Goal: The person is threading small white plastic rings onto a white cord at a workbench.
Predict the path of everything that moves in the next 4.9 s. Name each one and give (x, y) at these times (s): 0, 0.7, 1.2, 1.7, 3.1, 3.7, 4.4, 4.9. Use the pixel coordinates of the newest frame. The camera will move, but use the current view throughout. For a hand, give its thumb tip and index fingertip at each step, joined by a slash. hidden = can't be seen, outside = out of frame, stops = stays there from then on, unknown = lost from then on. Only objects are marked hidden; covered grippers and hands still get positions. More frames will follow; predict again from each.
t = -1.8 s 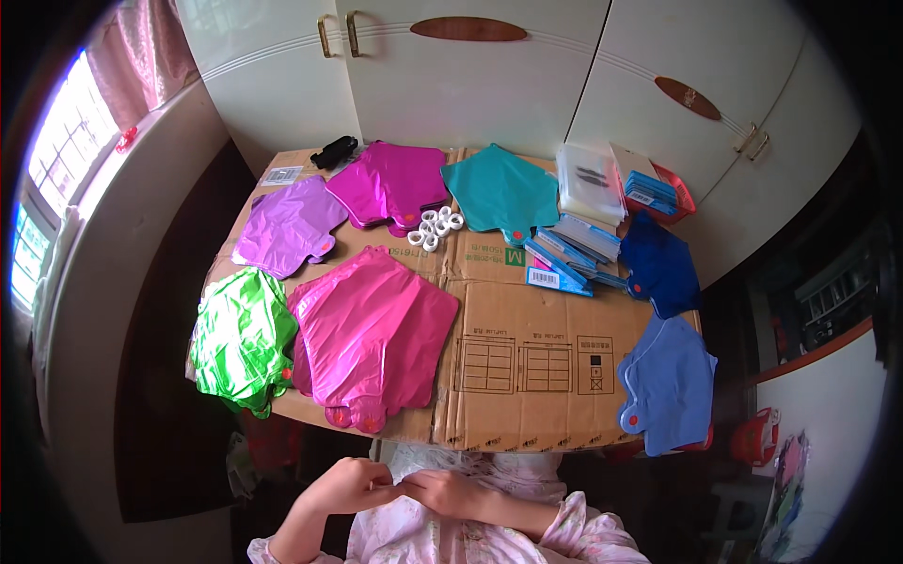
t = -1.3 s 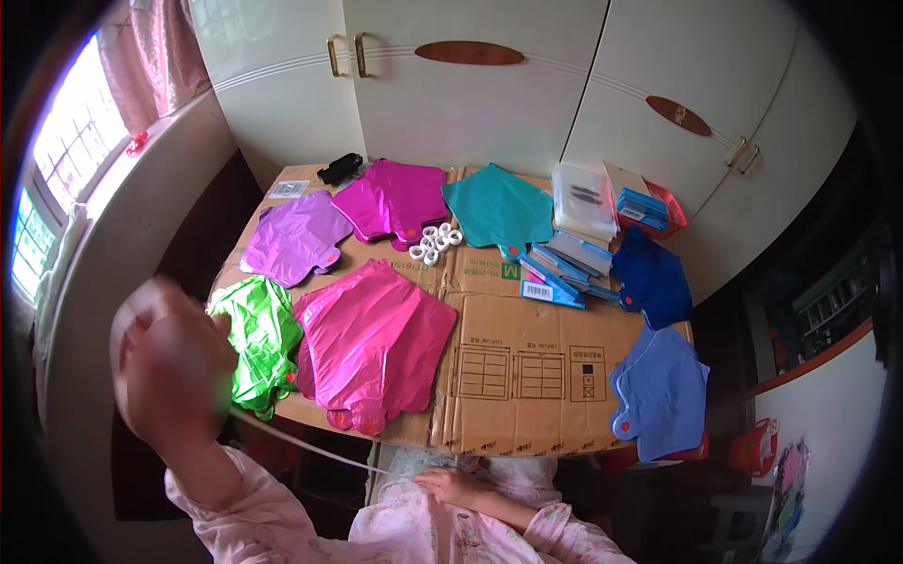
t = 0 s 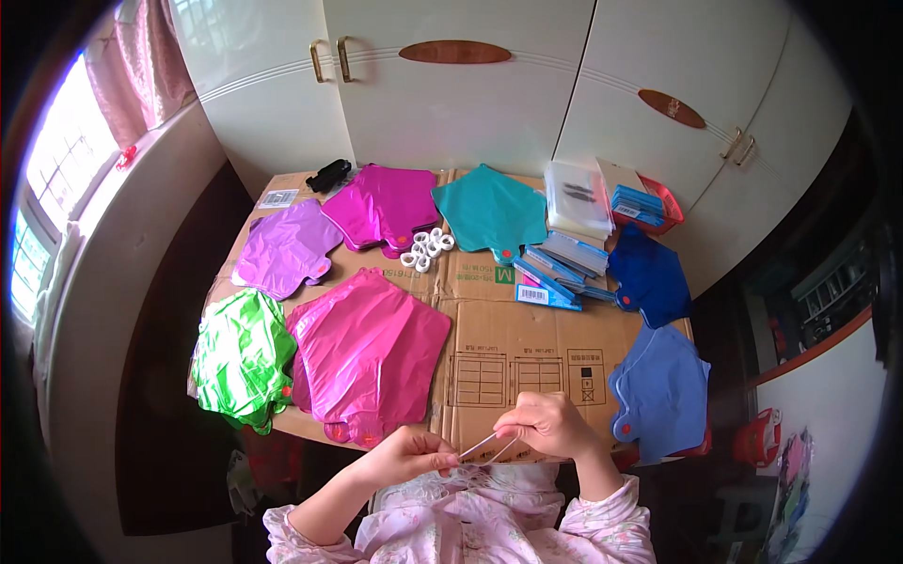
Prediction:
white ribbon coil: (473, 453) (460, 451) (460, 472) (458, 470) (449, 425) (456, 435) (460, 441) (454, 396)
left hand: (454, 460)/(454, 467) (461, 463)/(470, 454) (451, 470)/(464, 467) (447, 464)/(454, 458) (445, 438)/(454, 424) (456, 449)/(463, 436) (464, 450)/(449, 432) (427, 411)/(415, 404)
right hand: (500, 434)/(500, 428) (473, 451)/(473, 449) (472, 453)/(473, 445) (476, 459)/(476, 454) (461, 436)/(459, 424) (477, 436)/(469, 418) (468, 441)/(464, 432) (460, 393)/(457, 391)

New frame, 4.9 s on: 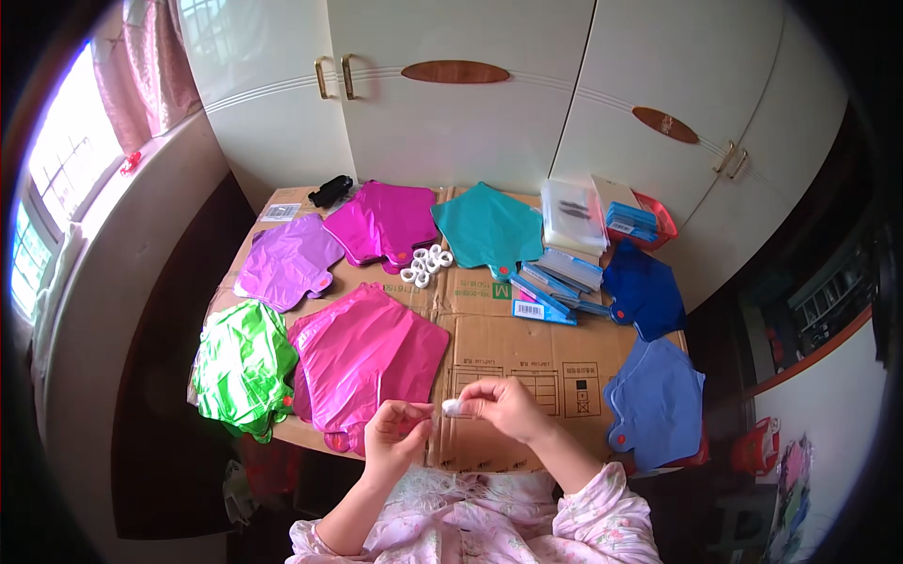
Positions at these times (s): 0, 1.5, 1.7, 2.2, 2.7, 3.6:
white ribbon coil: (453, 407) (440, 278) stops
white ribbon coil: hidden hidden hidden (443, 496) (473, 459) (415, 478)
left hand: (427, 422)/(415, 415) (427, 485)/(412, 463) (424, 488)/(412, 473) (381, 484)/(381, 469) (360, 460)/(365, 471) (409, 482)/(416, 474)
right hand: (459, 404)/(456, 402) (494, 511)/(487, 503) (468, 492)/(470, 483) (472, 515)/(473, 510) (569, 450)/(575, 451) (423, 521)/(421, 513)

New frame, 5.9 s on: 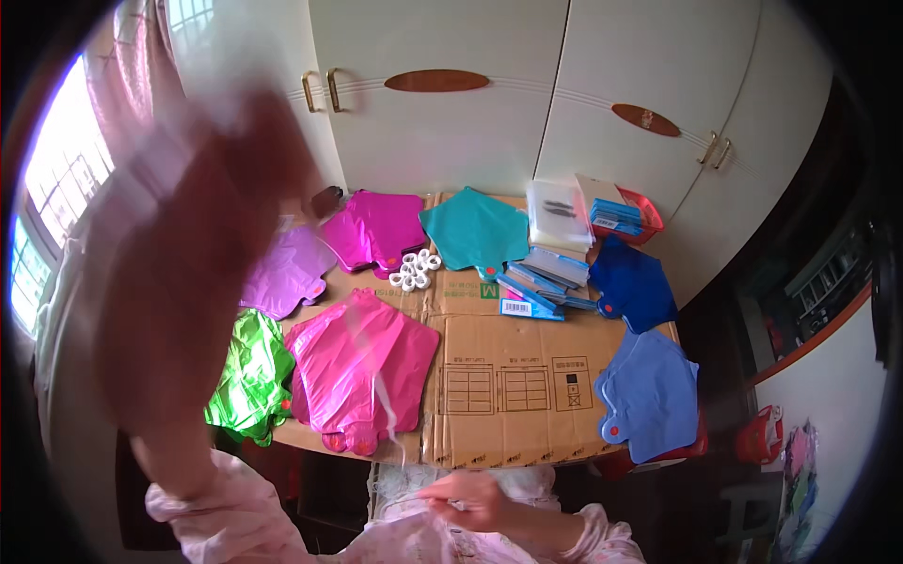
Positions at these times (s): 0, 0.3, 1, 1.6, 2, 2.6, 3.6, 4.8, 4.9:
white ribbon coil: (364, 352) (446, 377) (442, 412) (438, 417) (441, 457) (413, 477) (374, 479) (282, 363) (376, 403)
left hand: (80, 200)/(87, 140) (427, 383)/(445, 378) (436, 420)/(448, 416) (433, 434)/(442, 423) (422, 447)/(434, 446) (399, 473)/(406, 475) (375, 497)/(380, 489) (224, 383)/(257, 333) (347, 425)/(385, 403)
right hand: (427, 509)/(416, 484) (450, 436)/(447, 408) (453, 441)/(453, 438) (446, 448)/(446, 445) (449, 450)/(448, 449) (423, 487)/(424, 480) (391, 507)/(387, 500) (409, 506)/(400, 498) (427, 509)/(418, 495)

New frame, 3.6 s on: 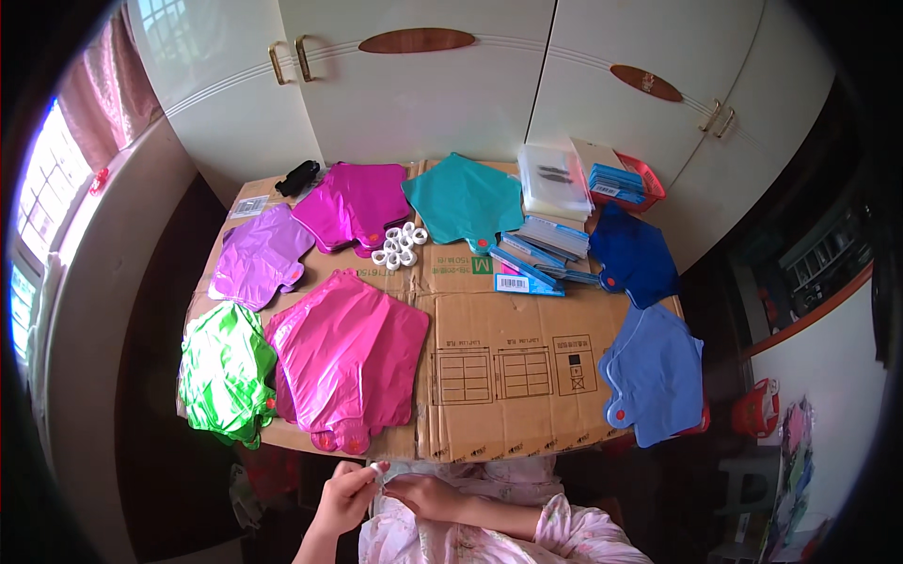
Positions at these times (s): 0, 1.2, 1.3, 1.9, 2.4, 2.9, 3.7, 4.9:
white ribbon coil: (375, 470) (270, 357) (373, 400) (434, 449) (422, 433) (385, 484) (370, 472) (408, 449)
left hand: (377, 489)/(382, 480) (180, 421)/(211, 356) (336, 453)/(381, 425) (420, 451)/(428, 445) (412, 447)/(422, 444) (377, 478)/(385, 480) (362, 481)/(371, 476) (400, 462)/(410, 445)
right hand: (393, 497)/(389, 490) (413, 495)/(403, 487) (431, 502)/(422, 488) (455, 428)/(456, 421) (435, 462)/(433, 457) (407, 474)/(405, 466) (390, 498)/(384, 492) (423, 459)/(423, 449)

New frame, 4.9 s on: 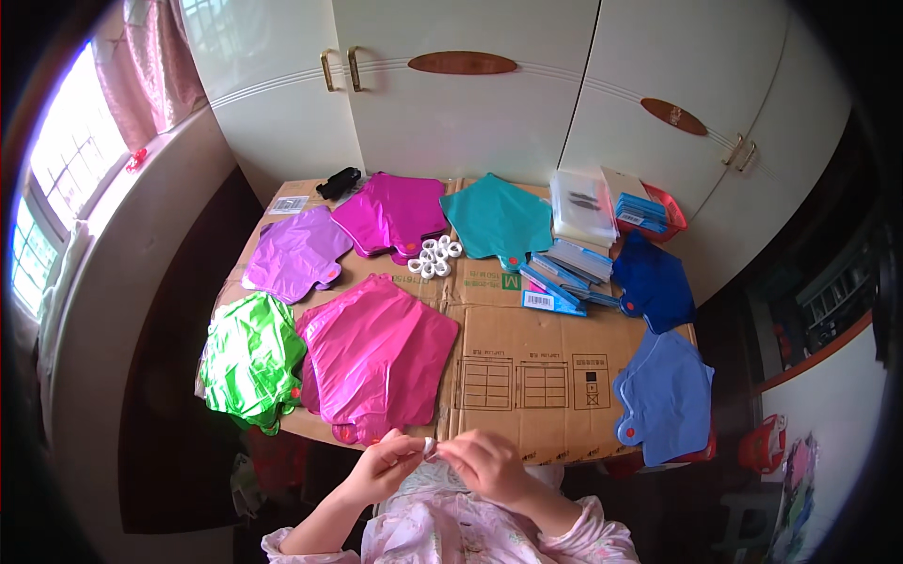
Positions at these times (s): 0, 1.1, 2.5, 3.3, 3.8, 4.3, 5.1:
white ribbon coil: (429, 447) (433, 438) (451, 260) stops
left hand: (418, 459)/(430, 444) (430, 451)/(440, 446) (391, 415)/(385, 404) (387, 462)/(383, 459) (413, 475)/(408, 457) (435, 487)/(437, 473) (438, 483)/(433, 464)
right hand: (443, 457)/(444, 447) (447, 444)/(438, 429) (465, 260)/(459, 259) (480, 263)/(468, 256) (472, 488)/(469, 478) (468, 493)/(469, 488) (457, 490)/(452, 482)

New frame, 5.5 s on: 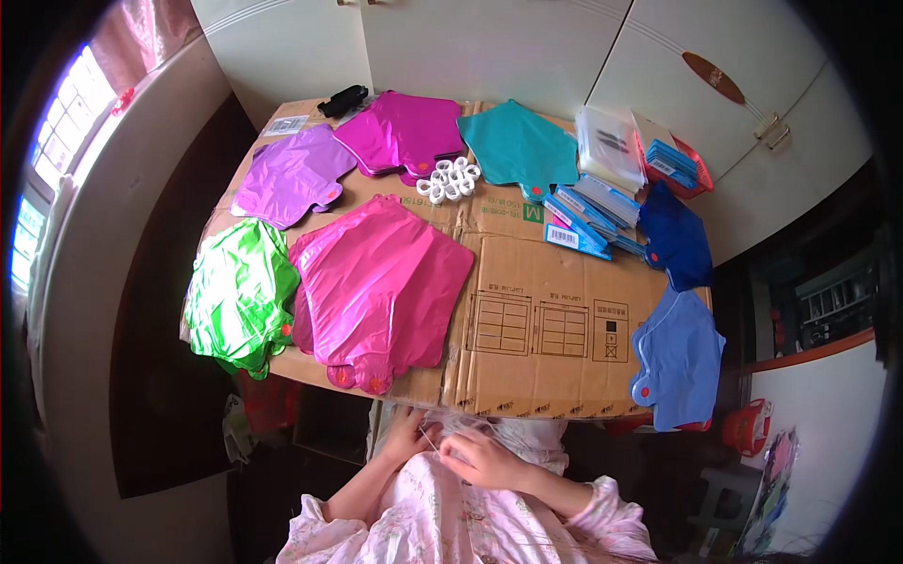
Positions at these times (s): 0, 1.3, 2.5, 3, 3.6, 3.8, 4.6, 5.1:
white ribbon strand: (430, 443) hidden (471, 352) (487, 363) (459, 393) (470, 400) (447, 407) (433, 416)
left hand: (437, 429)/(430, 407) (440, 426)/(418, 389) (447, 298)/(457, 304) (480, 363)/(492, 353) (462, 390)/(476, 388) (463, 396)/(479, 388) (440, 405)/(451, 400) (432, 411)/(435, 410)

